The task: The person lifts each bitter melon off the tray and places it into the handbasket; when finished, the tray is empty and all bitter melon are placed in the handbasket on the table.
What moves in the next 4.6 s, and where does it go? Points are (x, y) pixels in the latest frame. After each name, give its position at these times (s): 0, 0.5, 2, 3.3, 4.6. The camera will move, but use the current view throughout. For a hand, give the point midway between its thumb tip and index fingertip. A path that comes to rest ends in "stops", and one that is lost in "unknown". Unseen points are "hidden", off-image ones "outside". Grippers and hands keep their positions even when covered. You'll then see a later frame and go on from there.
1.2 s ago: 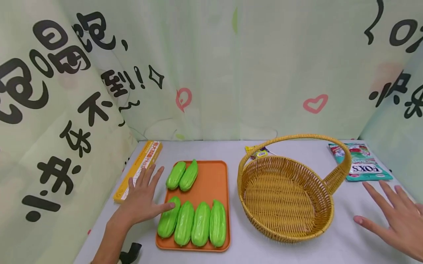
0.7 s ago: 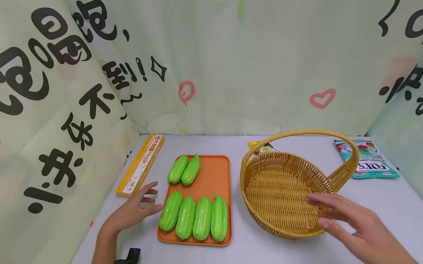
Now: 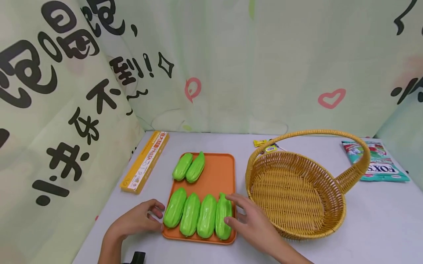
green bitter melon: (223, 217) (223, 217) (254, 214) (265, 192) (261, 189)
right hand: (230, 206) (226, 205) (258, 200) (268, 181) (233, 192)

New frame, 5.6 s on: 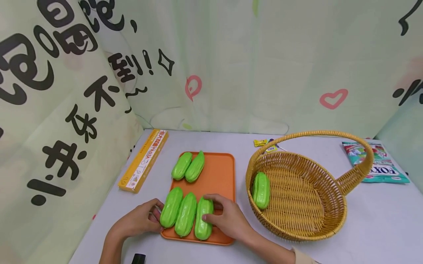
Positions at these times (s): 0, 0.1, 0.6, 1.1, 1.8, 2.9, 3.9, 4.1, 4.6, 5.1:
green bitter melon: (204, 218) (205, 218) (233, 215) (278, 199) (279, 193) stops
right hand: (209, 204) (210, 203) (240, 200) (285, 186) (284, 181) (283, 181) (203, 200) (195, 202) (191, 204) (192, 205)

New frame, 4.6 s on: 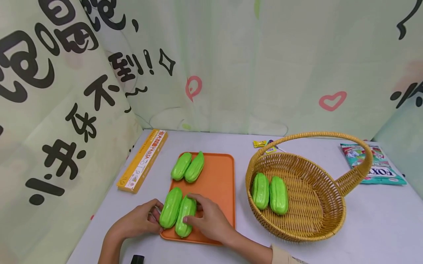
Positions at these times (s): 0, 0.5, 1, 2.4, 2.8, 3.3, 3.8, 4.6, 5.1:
green bitter melon: (186, 216) (187, 217) (189, 216) (303, 195) (299, 196) stops
right hand: (191, 204) (192, 205) (197, 204) (306, 183) (300, 186) (298, 187) (298, 187) (295, 182) (220, 199)

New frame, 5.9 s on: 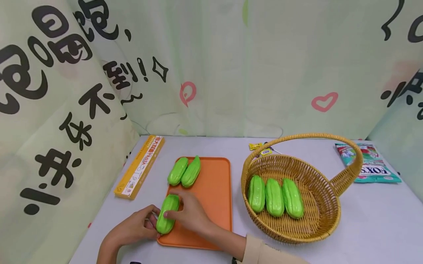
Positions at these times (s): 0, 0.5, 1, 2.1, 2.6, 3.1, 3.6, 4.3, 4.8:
green bitter melon: (168, 213) (168, 215) (167, 214) (267, 205) (270, 189) stops
right hand: (174, 200) (173, 203) (172, 204) (270, 195) (272, 179) (271, 179) (271, 178) (221, 187) (196, 168)

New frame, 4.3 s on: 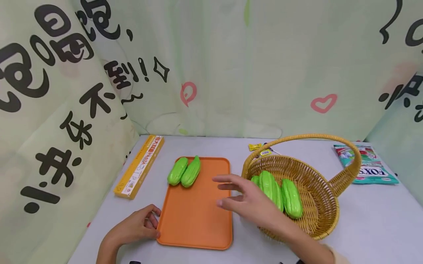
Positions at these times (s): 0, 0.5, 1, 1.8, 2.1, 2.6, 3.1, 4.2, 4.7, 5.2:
green bitter melon: (191, 172) (191, 172) (190, 173) (187, 173) (191, 178) (243, 206) (294, 192) (288, 192) stops
right hand: (222, 187) (196, 168) (196, 165) (193, 167) (196, 172) (251, 199) (300, 183) (291, 184) stops

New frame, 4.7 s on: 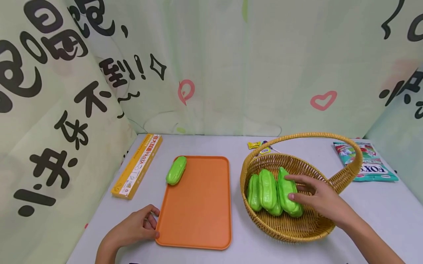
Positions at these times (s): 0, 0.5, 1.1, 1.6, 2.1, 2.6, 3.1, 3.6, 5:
green bitter melon: (176, 170) (176, 170) (176, 170) (176, 170) (176, 171) (175, 171) (167, 173) (191, 204) (283, 184)
right hand: (291, 183) (292, 182) (263, 190) (191, 181) (183, 162) (182, 163) (175, 165) (200, 195) (287, 175)

